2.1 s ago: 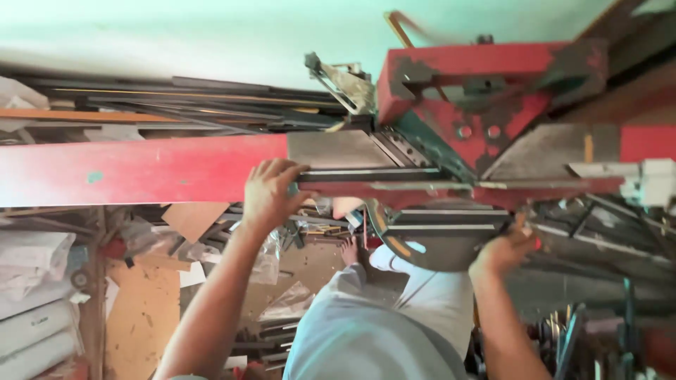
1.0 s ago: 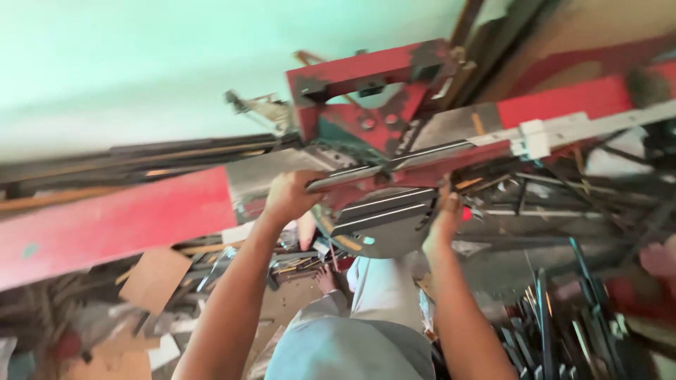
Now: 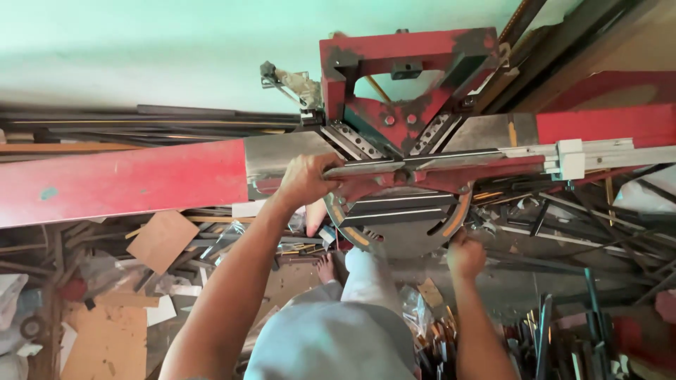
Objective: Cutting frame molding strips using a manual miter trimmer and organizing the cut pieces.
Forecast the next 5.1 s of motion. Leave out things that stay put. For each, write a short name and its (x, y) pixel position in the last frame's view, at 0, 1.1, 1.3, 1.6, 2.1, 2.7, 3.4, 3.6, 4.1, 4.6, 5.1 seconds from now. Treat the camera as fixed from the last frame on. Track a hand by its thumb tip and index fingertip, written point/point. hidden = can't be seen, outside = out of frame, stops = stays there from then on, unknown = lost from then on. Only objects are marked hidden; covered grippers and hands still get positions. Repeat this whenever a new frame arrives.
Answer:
short black molding strip: (380, 164) (372, 161) (365, 169) (365, 163) (364, 163) (235, 199) (226, 308) (194, 331) (75, 344) hidden hidden
trimmer lever with red knob: (465, 249) (486, 215) (480, 224) (480, 224) (480, 224) (480, 224) (480, 224) hidden hidden hidden hidden
mitered black molding piece: hidden (460, 154) (460, 154) (461, 150) (428, 176) (383, 213) (378, 225) hidden hidden hidden hidden
left hand: (339, 180)/(339, 162) (342, 180)/(341, 164) (345, 183)/(345, 163) (343, 180)/(347, 153) (342, 183)/(329, 163) (249, 213)/(240, 225) (233, 324)/(229, 319) (209, 344)/(200, 336) outside outside outside
right hand: (461, 225)/(459, 238) (474, 195)/(478, 206) (515, 172)/(522, 173) (485, 120)/(490, 129) (424, 185)/(436, 193) (400, 211)/(411, 192) (383, 237)/(389, 206) (349, 255)/(357, 227) (69, 347)/(78, 329) (49, 268)/(57, 262) outside

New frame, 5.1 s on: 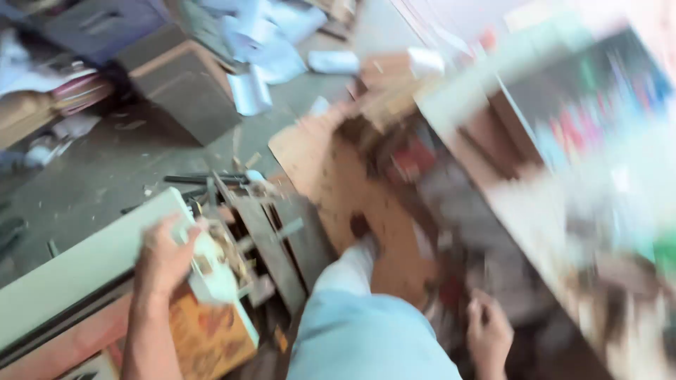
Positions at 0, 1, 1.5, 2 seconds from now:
left hand: (197, 219)/(171, 210) (198, 221)/(194, 235) unknown

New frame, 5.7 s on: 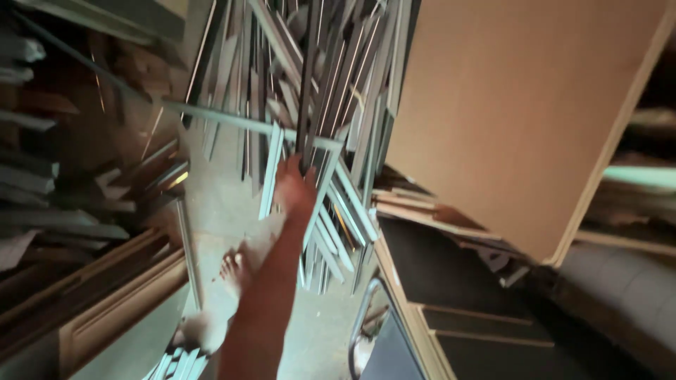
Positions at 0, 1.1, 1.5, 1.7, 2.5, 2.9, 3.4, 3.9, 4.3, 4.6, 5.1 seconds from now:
long black molding strip: (309, 84) (201, 162) outside hidden outside outside outside outside outside hidden hidden
left hand: (311, 170)/(299, 153) (174, 353)/(163, 345) outside outside outside outside outside outside outside unknown

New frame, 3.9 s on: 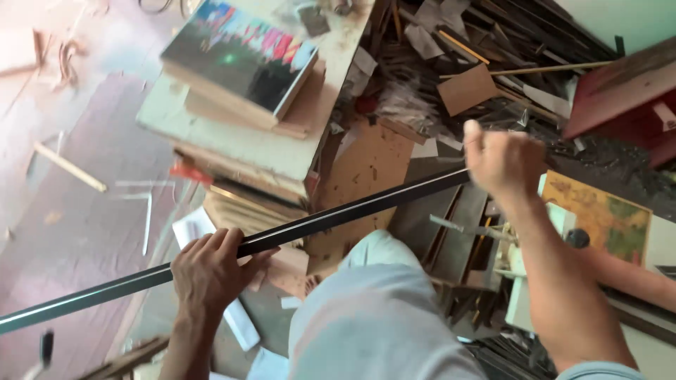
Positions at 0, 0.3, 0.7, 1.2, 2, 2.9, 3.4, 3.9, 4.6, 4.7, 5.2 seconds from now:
long black molding strip: (264, 241) (305, 128) outside outside outside outside outside outside outside outside outside
left hand: (278, 251)/(243, 250) (384, 142)/(393, 108) (493, 11)/outside outside outside outside outside outside outside outside outside
right hand: (468, 130)/(478, 165) (492, 78)/(494, 118) (623, 69)/(614, 68) (655, 56)/(658, 57) outside outside outside outside outside outside outside

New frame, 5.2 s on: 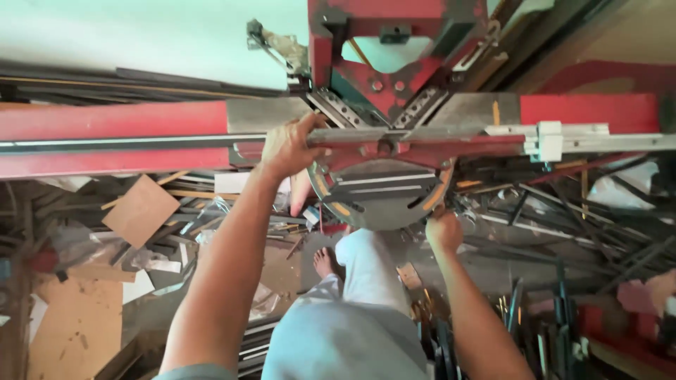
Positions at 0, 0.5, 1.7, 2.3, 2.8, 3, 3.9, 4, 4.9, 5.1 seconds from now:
long black molding strip: (232, 140) (227, 140) (173, 143) (186, 140) (189, 142) (193, 142) (196, 141) (197, 141) (201, 141) (213, 141)
trimmer lever with red knob: (443, 225) (450, 216) (462, 203) stops
mitered black molding piece: hidden hidden (454, 126) (385, 223) (381, 207) (381, 201) (380, 186) stops
left hand: (329, 152)/(322, 125) (329, 152)/(320, 127) (333, 153)/(323, 125) (333, 152)/(322, 122) (333, 152)/(321, 124) (333, 151)/(322, 123) (335, 152)/(322, 123) (334, 153)/(322, 124) (288, 156)/(276, 136) (285, 154)/(273, 136)
right hand: (439, 201)/(439, 219) (445, 194)/(443, 208) (458, 107)/(471, 108) (369, 237)/(390, 194) (394, 201)/(388, 183) (384, 208)/(397, 180) (388, 194)/(379, 181) (388, 192)/(379, 181) (385, 197)/(367, 183) (381, 195)/(371, 179)

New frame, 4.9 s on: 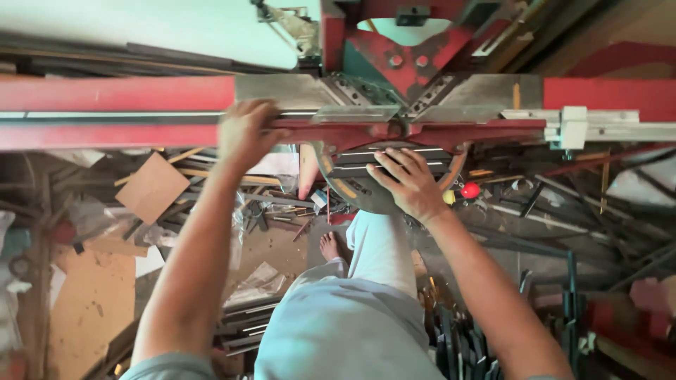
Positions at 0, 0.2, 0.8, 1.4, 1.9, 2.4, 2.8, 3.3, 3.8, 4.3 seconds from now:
long black molding strip: (201, 116) (214, 116) (250, 118) (270, 121) (271, 114) (277, 115) (278, 117) (274, 118) (233, 114) (229, 118)
trimmer lever with red knob: (470, 191) (470, 191) (470, 191) (470, 191) (470, 191) (459, 215) (457, 216) (467, 204) (475, 190) (468, 193)
left hand: (290, 134)/(278, 113) (287, 133)/(275, 113) (294, 136)/(285, 115) (310, 136)/(303, 116) (337, 133)/(320, 113) (337, 132)/(332, 110) stops
right hand: (389, 180)/(370, 166) (385, 179)/(375, 161) (383, 180)/(380, 158) (383, 182)/(381, 158) (399, 179)/(421, 152) (452, 191)/(453, 208) (451, 196)/(449, 208) (460, 178)/(459, 192) (466, 170)/(466, 184) (511, 92)/(523, 92)

